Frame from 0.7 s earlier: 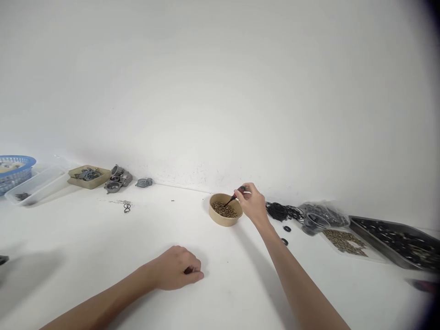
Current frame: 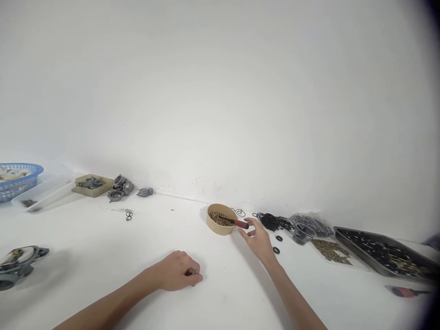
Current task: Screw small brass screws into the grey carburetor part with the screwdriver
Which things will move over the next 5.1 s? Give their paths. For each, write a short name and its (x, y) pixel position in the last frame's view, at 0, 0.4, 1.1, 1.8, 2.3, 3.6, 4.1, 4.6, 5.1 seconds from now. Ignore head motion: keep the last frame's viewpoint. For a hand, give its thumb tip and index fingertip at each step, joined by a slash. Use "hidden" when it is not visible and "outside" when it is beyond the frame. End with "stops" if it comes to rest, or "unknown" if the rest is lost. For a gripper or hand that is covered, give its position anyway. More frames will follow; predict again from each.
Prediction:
grey carburetor body: (19, 265) (19, 265) hidden hidden hidden (228, 249) (217, 243) (204, 237) (205, 238)
left hand: (197, 277)/(188, 285) (192, 275)/(186, 281) (85, 234)/(86, 232) (73, 243)/(66, 248) (94, 241)/(89, 247) (213, 266)/(221, 259) (211, 249)/(221, 246) (156, 191)/(156, 185) (153, 196)/(150, 189)
right hand: (241, 228)/(244, 220) (238, 244)/(243, 248) (238, 245)/(243, 251) (238, 245)/(243, 251) (238, 246)/(243, 251) (221, 255)/(215, 236) (209, 248)/(207, 240) (204, 249)/(208, 240) (203, 252)/(210, 236)

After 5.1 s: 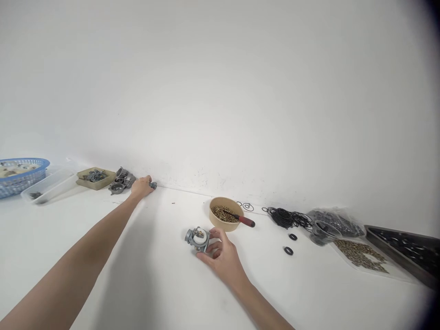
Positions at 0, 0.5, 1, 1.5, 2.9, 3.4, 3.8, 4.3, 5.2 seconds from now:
grey carburetor body: (199, 239) (204, 243) (212, 251) (208, 246) (199, 245) (196, 244) stops
grey carburetor bowl cover: (152, 185) (199, 227) (206, 245) (202, 239) (189, 243) (184, 241) (184, 239) (181, 238) (184, 241)
left hand: (152, 189)/(150, 182) (201, 230)/(205, 219) (206, 247)/(214, 238) (204, 242)/(209, 229) (201, 258)/(206, 230) (200, 257)/(201, 228) (199, 255)/(196, 222) (195, 257)/(194, 211) (196, 261)/(200, 220)
right hand: (199, 252)/(209, 234) (196, 255)/(211, 229) (202, 251)/(206, 234) (200, 249)/(204, 242) (220, 212)/(217, 210) (216, 205)/(215, 205) (192, 235)/(205, 234) (192, 240)/(192, 213) (207, 209)/(204, 204)

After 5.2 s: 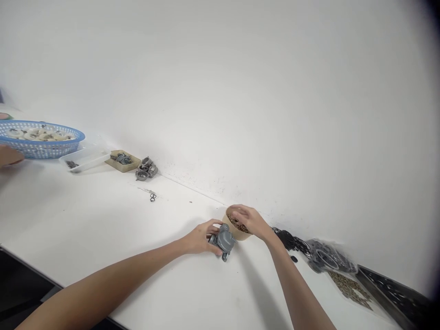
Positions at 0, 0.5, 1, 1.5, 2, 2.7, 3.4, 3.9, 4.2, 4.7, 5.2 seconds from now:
grey carburetor body: (220, 243) (219, 243) (219, 246) (221, 247) (225, 249) (224, 250) (220, 248) (220, 250) stops
small brass screw: hidden hidden hidden (237, 251) (236, 240) (235, 243) hidden hidden hidden hidden hidden
small brass screw: hidden hidden hidden hidden hidden hidden hidden hidden hidden (236, 244) (234, 255)
left hand: (221, 258)/(225, 223) (224, 256)/(226, 226) (220, 257)/(224, 229) (221, 258)/(228, 231) (224, 258)/(229, 231) (224, 258)/(229, 231) (224, 263)/(227, 231) (224, 262)/(229, 237) stops

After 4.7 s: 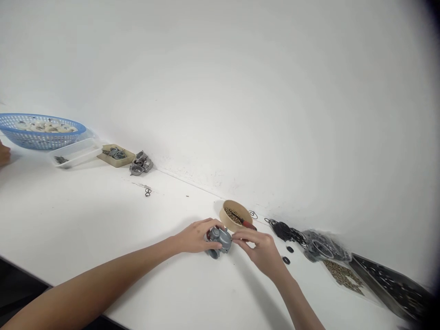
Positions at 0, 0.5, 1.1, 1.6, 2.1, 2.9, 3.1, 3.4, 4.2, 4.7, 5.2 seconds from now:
red-handled screwdriver: (245, 224) (245, 224) (245, 224) (255, 207) (256, 224) (241, 226) (237, 225) (231, 224) (230, 221) (233, 223) (237, 223)
small brass screw: (232, 238) (230, 249) hidden hidden (233, 244) (233, 246) stops
left hand: (222, 249)/(226, 231) (222, 246)/(224, 231) (224, 250)/(226, 231) (214, 251)/(229, 237) (224, 261)/(232, 240) stops
right hand: (237, 239)/(233, 240) (240, 252)/(231, 257) (251, 239)/(245, 232) (260, 208)/(257, 207) (274, 215)/(269, 221) (259, 218)/(251, 211) (259, 218)/(247, 205) (260, 218)/(247, 204) (260, 216)/(249, 203) (254, 220)/(254, 203) (258, 221)/(254, 204)

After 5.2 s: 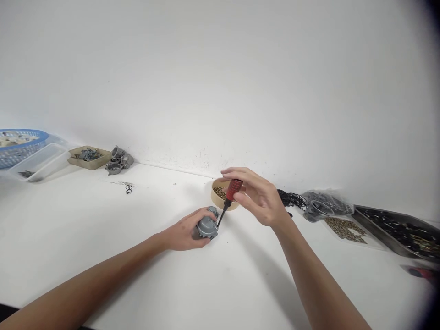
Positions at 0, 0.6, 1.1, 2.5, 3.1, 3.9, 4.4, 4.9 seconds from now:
red-handled screwdriver: (228, 201) (227, 203) (229, 203) (215, 211) (211, 210) (213, 212) (214, 211) (239, 210)
left hand: (209, 241)/(216, 222) (209, 241)/(216, 222) (209, 242)/(217, 221) (209, 247)/(212, 217) (210, 250)/(211, 216) (210, 247)/(210, 217) (209, 246)/(211, 217) (205, 251)/(210, 206)
right hand: (232, 196)/(226, 177) (234, 200)/(224, 179) (235, 200)/(228, 178) (222, 208)/(219, 178) (215, 208)/(209, 186) (217, 211)/(212, 191) (218, 210)/(212, 188) (239, 211)/(247, 210)

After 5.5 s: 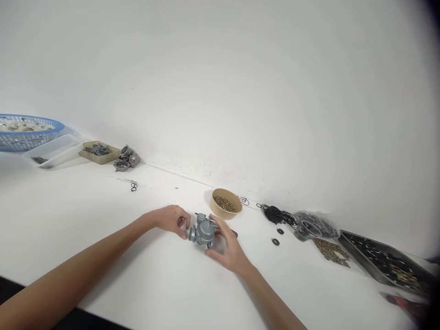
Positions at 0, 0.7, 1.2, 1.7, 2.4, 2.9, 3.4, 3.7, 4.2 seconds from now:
red-handled screwdriver: (234, 234) (234, 234) (234, 234) (234, 234) (227, 222) (252, 214) (241, 207) (244, 209) (243, 212)
grey carburetor body: (202, 234) (330, 243) (329, 253) (329, 253) (327, 254) (327, 254) hidden hidden hidden
grey carburetor bowl cover: (206, 229) (332, 239) (332, 247) (331, 248) (329, 248) hidden hidden hidden hidden
left hand: (187, 240)/(188, 230) (190, 229)/(185, 228) (189, 229)/(186, 228) (190, 228)/(186, 228) (190, 227)/(185, 227) stops
right hand: (208, 246)/(213, 216) (313, 234)/(341, 238) (321, 244)/(353, 251) unknown

